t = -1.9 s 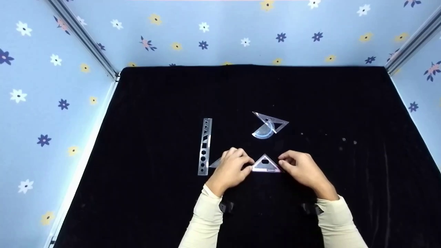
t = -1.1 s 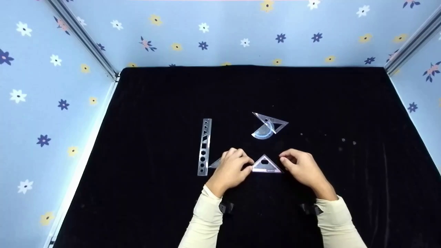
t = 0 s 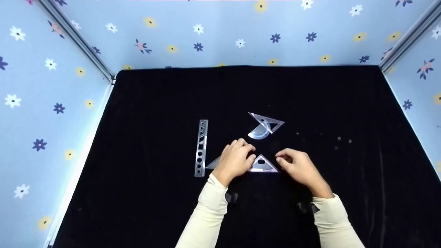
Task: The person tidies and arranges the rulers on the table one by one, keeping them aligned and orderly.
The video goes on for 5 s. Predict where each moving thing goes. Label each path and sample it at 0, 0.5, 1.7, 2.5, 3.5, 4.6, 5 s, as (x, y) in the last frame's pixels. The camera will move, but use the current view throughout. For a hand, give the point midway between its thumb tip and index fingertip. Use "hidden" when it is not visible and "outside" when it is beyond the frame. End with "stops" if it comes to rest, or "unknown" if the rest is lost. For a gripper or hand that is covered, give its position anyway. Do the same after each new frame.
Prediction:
clear blue protractor: (260, 131) (261, 130) (255, 127) (254, 127) (243, 118) hidden hidden
left hand: (249, 149) (255, 142) (253, 140) (252, 142) (249, 125) (248, 119) (250, 119)
right hand: (271, 155) (271, 155) (268, 147) (271, 134) (270, 133) (276, 127) (276, 127)

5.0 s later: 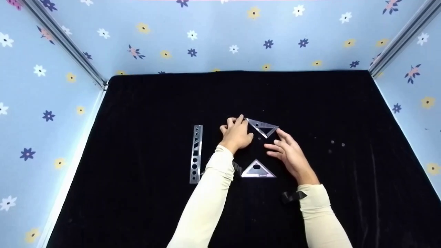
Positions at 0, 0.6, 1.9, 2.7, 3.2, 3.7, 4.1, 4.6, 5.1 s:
narrow purple set square: (264, 127) (264, 127) (264, 126) (263, 127) (266, 129) (272, 132) (276, 137) (282, 143) (282, 143)
left hand: (244, 124) (245, 124) (240, 118) (238, 115) (239, 117) (243, 122) (246, 129) (251, 138) (251, 140)
right hand: (271, 132) (278, 129) (282, 128) (283, 128) (284, 129) (287, 129) (290, 133) (295, 138) (293, 138)

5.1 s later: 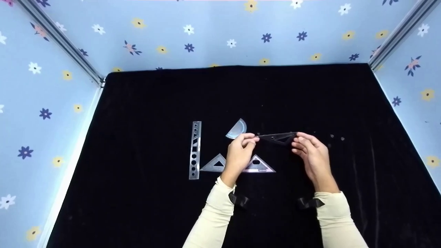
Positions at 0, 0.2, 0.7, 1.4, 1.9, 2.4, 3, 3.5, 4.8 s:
narrow purple set square: (281, 138) (282, 139) (283, 141) (285, 142) (287, 143) (286, 143) (289, 148) (295, 153) (299, 160)
left hand: (249, 135) (251, 136) (251, 137) (255, 142) (257, 142) (256, 144) (260, 148) (268, 155) (271, 163)
right hand: (292, 132) (294, 133) (295, 136) (299, 140) (298, 141) (297, 144) (300, 149) (308, 153) (312, 162)

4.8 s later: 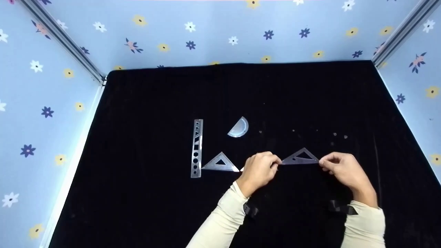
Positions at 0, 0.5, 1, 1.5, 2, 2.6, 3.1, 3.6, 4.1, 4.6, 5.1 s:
narrow purple set square: (302, 158) (306, 159) (308, 159) (308, 160) (307, 160) (291, 162) stops
left hand: (274, 161) (274, 162) (273, 162) (274, 163) (274, 162) (272, 157) (261, 149) (248, 143) (242, 139) (238, 138) (233, 136)
right hand: (315, 160) (315, 161) (312, 160) (312, 158) (312, 157) (314, 152) (317, 148) (315, 146) (309, 146) (307, 147) (303, 147)

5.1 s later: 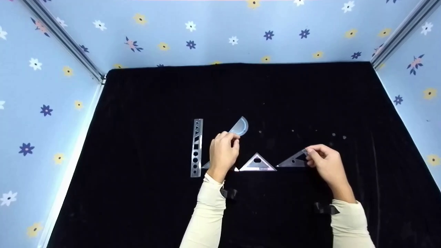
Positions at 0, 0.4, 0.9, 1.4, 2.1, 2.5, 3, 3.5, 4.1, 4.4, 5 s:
right hand: (302, 147) (295, 146) (290, 139) (277, 132) (261, 125) (258, 121) (253, 115) (248, 115) (244, 113) stops

